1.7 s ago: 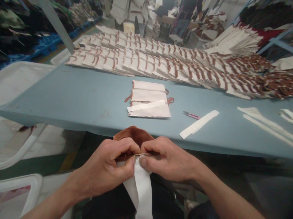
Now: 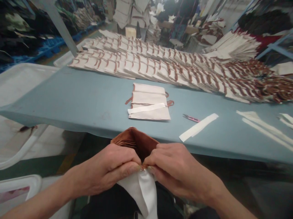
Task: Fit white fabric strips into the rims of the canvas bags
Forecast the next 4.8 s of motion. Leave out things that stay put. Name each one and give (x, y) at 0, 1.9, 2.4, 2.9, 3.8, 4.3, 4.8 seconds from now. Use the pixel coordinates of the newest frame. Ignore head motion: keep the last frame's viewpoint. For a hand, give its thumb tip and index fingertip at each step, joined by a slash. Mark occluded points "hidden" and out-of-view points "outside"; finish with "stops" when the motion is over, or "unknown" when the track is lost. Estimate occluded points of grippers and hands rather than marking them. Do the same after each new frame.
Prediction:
canvas bag with brown lining: (135, 158) (62, 174) hidden hidden hidden hidden (14, 130)
white fabric strip: (146, 108) (146, 108) (146, 108) (146, 108) (144, 114) (146, 113) (141, 111)
left hand: (139, 162)/(132, 175) (108, 184)/(103, 191) unknown

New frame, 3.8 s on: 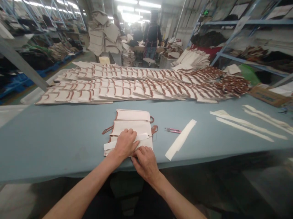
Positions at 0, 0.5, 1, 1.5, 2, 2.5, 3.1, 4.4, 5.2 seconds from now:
canvas bag with brown lining: (133, 128) (133, 128) (133, 128) (133, 128) (133, 128) (133, 128) (133, 128) (134, 133) (120, 154)
white fabric strip: (126, 141) (126, 140) (108, 154) (102, 192) (101, 195) outside outside (149, 160) hidden
left hand: (137, 140)/(135, 138) (144, 132)/(141, 132) (112, 152)/(109, 153) (95, 200)/(101, 200) (92, 196)/(98, 207) (96, 211)/outside (105, 208)/outside (114, 135)/(110, 133) (111, 171)/(108, 176)
right hand: (134, 157)/(135, 158) (134, 155)/(135, 157) (136, 155)/(135, 155) (101, 187)/(100, 191) (98, 193)/(98, 200) (91, 203)/(92, 200) (95, 210)/(103, 207) (150, 152)/(149, 152) unknown

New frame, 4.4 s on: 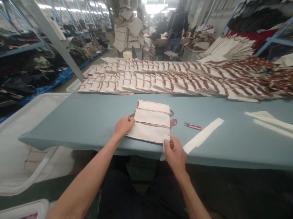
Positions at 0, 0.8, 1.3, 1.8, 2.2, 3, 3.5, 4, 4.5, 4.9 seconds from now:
canvas bag with brown lining: (152, 122) (144, 134) (76, 203) (115, 181) (134, 181) (141, 179) (136, 184) (137, 179) (126, 164) (133, 173)
white fabric strip: (165, 148) hidden hidden hidden (150, 195) (149, 205) (142, 211) (140, 193) (141, 158) (136, 162)
left hand: (133, 122)/(130, 119) (133, 147)/(131, 150) (81, 188)/(89, 186) (87, 169)/(103, 182) (108, 186)/(120, 188) (134, 172)/(137, 182) (129, 168)/(130, 185) (128, 167)/(132, 180) (129, 167)/(133, 176) (133, 169)/(136, 180)

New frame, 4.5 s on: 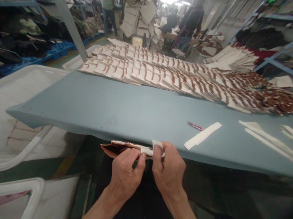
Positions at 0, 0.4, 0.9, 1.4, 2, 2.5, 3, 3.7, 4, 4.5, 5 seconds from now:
canvas bag with brown lining: (133, 151) (140, 160) (137, 152) (149, 168) (147, 174) (142, 169) (142, 169) (141, 162) (139, 160) (138, 160) (146, 186)
white fabric strip: (157, 146) (149, 150) (160, 150) (173, 196) (171, 187) (160, 176) (158, 174) (157, 171) (155, 171) (155, 178) (154, 185)
left hand: (142, 154)/(144, 163) (145, 156)/(147, 166) (142, 149)/(144, 161) (154, 150)/(152, 167) (155, 153)/(146, 178) (152, 150)/(136, 170) (150, 150)/(136, 169) (148, 163)/(148, 171) (146, 164)/(148, 175) (142, 167)/(147, 177) (145, 161)/(145, 175)
right hand: (157, 146)/(154, 149) (152, 149)/(149, 155) (166, 138)/(160, 142) (168, 175)/(172, 194) (160, 165)/(165, 177) (155, 163)/(160, 170) (153, 162)/(159, 167) (150, 161)/(157, 166) (146, 165)/(155, 166) (145, 164)/(152, 169) (146, 162)/(151, 174)

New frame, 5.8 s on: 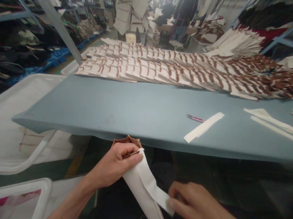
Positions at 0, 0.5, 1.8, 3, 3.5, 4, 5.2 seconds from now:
canvas bag with brown lining: (137, 179) (136, 177) (144, 166) (134, 171) (137, 165) (126, 175) (143, 186)
white fabric strip: (151, 184) (150, 203) (156, 188) (151, 196) (136, 190) (135, 201) (93, 190)
left hand: (143, 155)/(136, 167) (142, 167)/(139, 183) (142, 168)/(149, 165) (139, 162)/(122, 174) (128, 158)/(126, 158) (141, 163)/(111, 173) (105, 152)/(88, 166)
right hand: (171, 201)/(178, 206) (127, 196)/(129, 154) (149, 162)/(165, 169) (141, 174)/(154, 181) (138, 164)/(145, 177) (132, 170)/(148, 175) (167, 176)/(182, 181)

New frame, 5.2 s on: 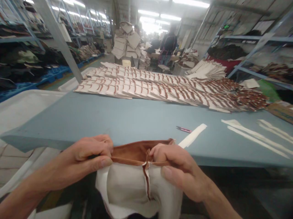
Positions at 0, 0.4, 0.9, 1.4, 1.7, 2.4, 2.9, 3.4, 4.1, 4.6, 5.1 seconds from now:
canvas bag with brown lining: (142, 179) (146, 184) (158, 173) (158, 170) (154, 179) (149, 182) (141, 174) (138, 178) (135, 183) (136, 174) (125, 187)
white fabric strip: (103, 189) (114, 200) (145, 184) (128, 162) (129, 161) hidden hidden hidden (108, 191) (105, 191) (103, 191)
left hand: (113, 156)/(97, 171) (138, 163)/(140, 167) (134, 154)/(138, 135) (123, 167)/(132, 145) (139, 166)/(150, 153) (140, 161)/(145, 169) (141, 164)/(144, 172) (140, 168)/(140, 177) (142, 178)/(134, 182) (135, 168)/(126, 171) (134, 161)/(124, 174)
right hand: (159, 169)/(169, 173) (157, 161)/(167, 164) (167, 152)/(174, 158) (169, 154)/(178, 159) (162, 160)/(170, 164) (155, 161)/(164, 163) (148, 167)/(152, 164) (147, 167)/(151, 168) (144, 171)/(150, 177) (146, 163)/(149, 168) (135, 164)/(140, 170)

